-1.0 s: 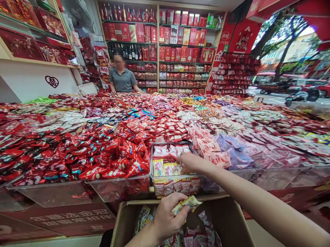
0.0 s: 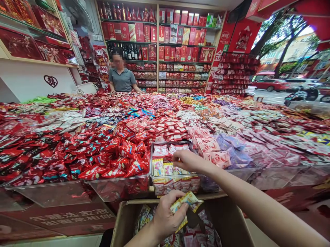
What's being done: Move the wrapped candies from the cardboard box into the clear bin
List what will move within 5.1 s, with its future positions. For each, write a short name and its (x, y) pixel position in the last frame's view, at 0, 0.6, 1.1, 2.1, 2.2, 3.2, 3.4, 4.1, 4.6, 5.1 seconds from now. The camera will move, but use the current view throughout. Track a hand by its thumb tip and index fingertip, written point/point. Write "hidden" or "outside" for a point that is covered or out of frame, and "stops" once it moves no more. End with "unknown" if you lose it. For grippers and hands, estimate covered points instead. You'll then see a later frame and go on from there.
yellow candy packet: (192, 200) (183, 174) (180, 166) hidden hidden hidden hidden hidden hidden hidden
yellow candy packet: (178, 207) (176, 211) (176, 210) (176, 212) (177, 211) (179, 205) (185, 197) (190, 197) (198, 160) (188, 165)
left hand: (186, 205)/(187, 199) (180, 193)/(176, 188) (182, 193)/(178, 189) (183, 195)/(180, 190) (183, 195)/(180, 190) (169, 185)/(177, 184) (187, 198)/(183, 192) (184, 193)/(186, 200) (193, 214)/(196, 222) (190, 210)/(192, 217)
right hand: (175, 164)/(175, 163) (192, 176)/(188, 172) (183, 160)/(176, 161) (171, 169)/(169, 166) (172, 168)/(169, 165) (182, 216)/(187, 214) (194, 201)/(197, 203) (196, 204)/(194, 201) (203, 153)/(198, 151) (190, 154)/(186, 157)

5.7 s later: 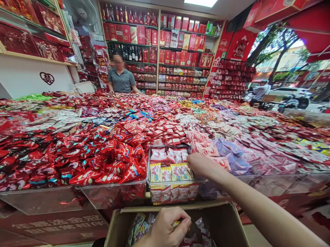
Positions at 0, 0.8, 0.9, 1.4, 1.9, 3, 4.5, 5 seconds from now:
yellow candy packet: (188, 171) (192, 169) (187, 160) (187, 172) stops
left hand: (189, 222)/(192, 227) (189, 223)/(192, 228) (189, 223)/(192, 224) (172, 200)/(176, 197) (175, 199)/(174, 196) (179, 201)/(176, 198) (181, 204)/(178, 199) (182, 205)/(178, 201)
right hand: (192, 163)/(189, 165) (191, 160)/(192, 160) (190, 156)/(193, 159) (179, 177)/(178, 177) (183, 176)/(177, 163) (184, 161)/(180, 162) (183, 177)/(182, 172) (176, 165)/(174, 162)

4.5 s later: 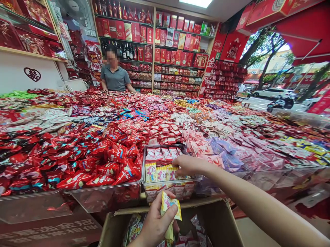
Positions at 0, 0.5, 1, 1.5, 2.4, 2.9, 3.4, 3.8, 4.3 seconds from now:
yellow candy packet: (171, 207) (171, 207) (172, 208) (173, 208) (170, 207) (181, 204) (183, 209) (185, 169) (183, 171)
yellow candy packet: (169, 232) (169, 234) (170, 234) (171, 235) (169, 231) (170, 227) (172, 229) (172, 224) (170, 218)
left hand: (176, 204)/(173, 199) (177, 205)/(174, 201) (178, 206)/(175, 202) (179, 207)/(176, 203) (171, 203)/(172, 194) (175, 198)/(180, 207) (180, 206)/(181, 216) (178, 205)/(180, 211) (179, 208)/(181, 217)
right hand: (178, 176)/(178, 171) (172, 164)/(169, 162) (169, 178)/(169, 170) (166, 179)/(167, 168) (179, 179)/(181, 182) (188, 207)/(186, 216) (190, 214)/(191, 209) (186, 162)/(184, 162) (186, 166)/(186, 168)

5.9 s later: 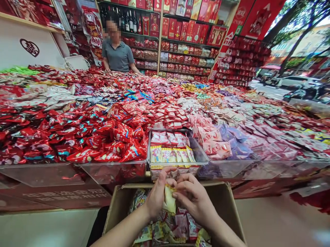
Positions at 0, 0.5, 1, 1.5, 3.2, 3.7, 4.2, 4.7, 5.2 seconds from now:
yellow candy packet: (170, 198) (186, 192) (184, 189) (178, 147) (183, 155) stops
red and white candy packet: hidden hidden hidden hidden hidden hidden hidden (180, 206) (191, 200)
left hand: (162, 172)/(178, 171) (185, 191)/(181, 178) (184, 189)/(180, 185) (183, 190)/(182, 189) (175, 220)/(176, 214) (170, 218)/(169, 204) (175, 209)/(176, 196) (179, 211)/(180, 204) (191, 199)/(188, 210)
right hand: (176, 194)/(175, 193) (198, 185)/(192, 177) (195, 185)/(191, 182) (180, 138)/(177, 140) (183, 212)/(182, 218) unknown

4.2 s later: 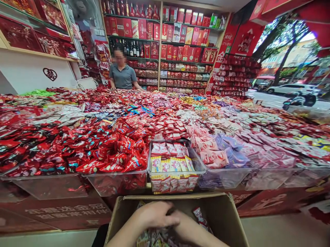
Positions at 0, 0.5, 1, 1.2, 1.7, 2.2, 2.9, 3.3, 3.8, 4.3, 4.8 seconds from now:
red and white candy packet: hidden (181, 219) (191, 212) (191, 204) (188, 193) (182, 149) (175, 150) (175, 150) hidden hidden hidden
red and white candy packet: hidden hidden hidden hidden hidden (180, 191) (169, 185) (163, 192) (174, 150) stops
red and white candy packet: hidden hidden hidden hidden hidden hidden hidden (181, 205) (172, 197) (175, 199) (179, 205)
left hand: (176, 222)/(177, 209) (180, 224)/(181, 218) (191, 209)/(189, 223) (191, 203)/(192, 219) (183, 193)/(190, 201) (178, 192)/(185, 199) (174, 192)/(171, 178) (172, 191)/(173, 178) (176, 200)/(178, 188) (180, 201)/(182, 191) (184, 210)/(187, 198)
right hand: (164, 230)/(161, 229) (188, 216)/(188, 220) (194, 208)/(196, 212) (196, 204)/(197, 205) (193, 198)/(191, 197) (184, 144)/(184, 145) (174, 187)/(178, 191) (171, 179)/(172, 182) (179, 152)/(177, 153) (177, 151)/(175, 150) (180, 153)/(173, 150)

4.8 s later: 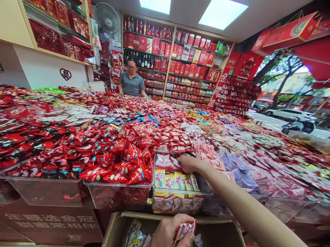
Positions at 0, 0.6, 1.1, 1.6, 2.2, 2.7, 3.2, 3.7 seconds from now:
red and white candy packet: (185, 230) (187, 230) (180, 209) (185, 217) (188, 164) (187, 165) (184, 166) (183, 166)
left hand: (191, 237)/(194, 223) (192, 234)/(195, 222) (176, 205)/(183, 202) (180, 206)/(188, 211) (188, 223)/(193, 231) (193, 230)/(197, 238) (196, 235)/(200, 241) (194, 236)/(198, 241)
right hand: (185, 168)/(178, 163) (179, 168)/(174, 160) (191, 209)/(188, 202) (200, 237)/(194, 229) (191, 163)/(188, 165) (191, 165)/(188, 166) (189, 163)/(186, 163) (183, 165)/(179, 165)

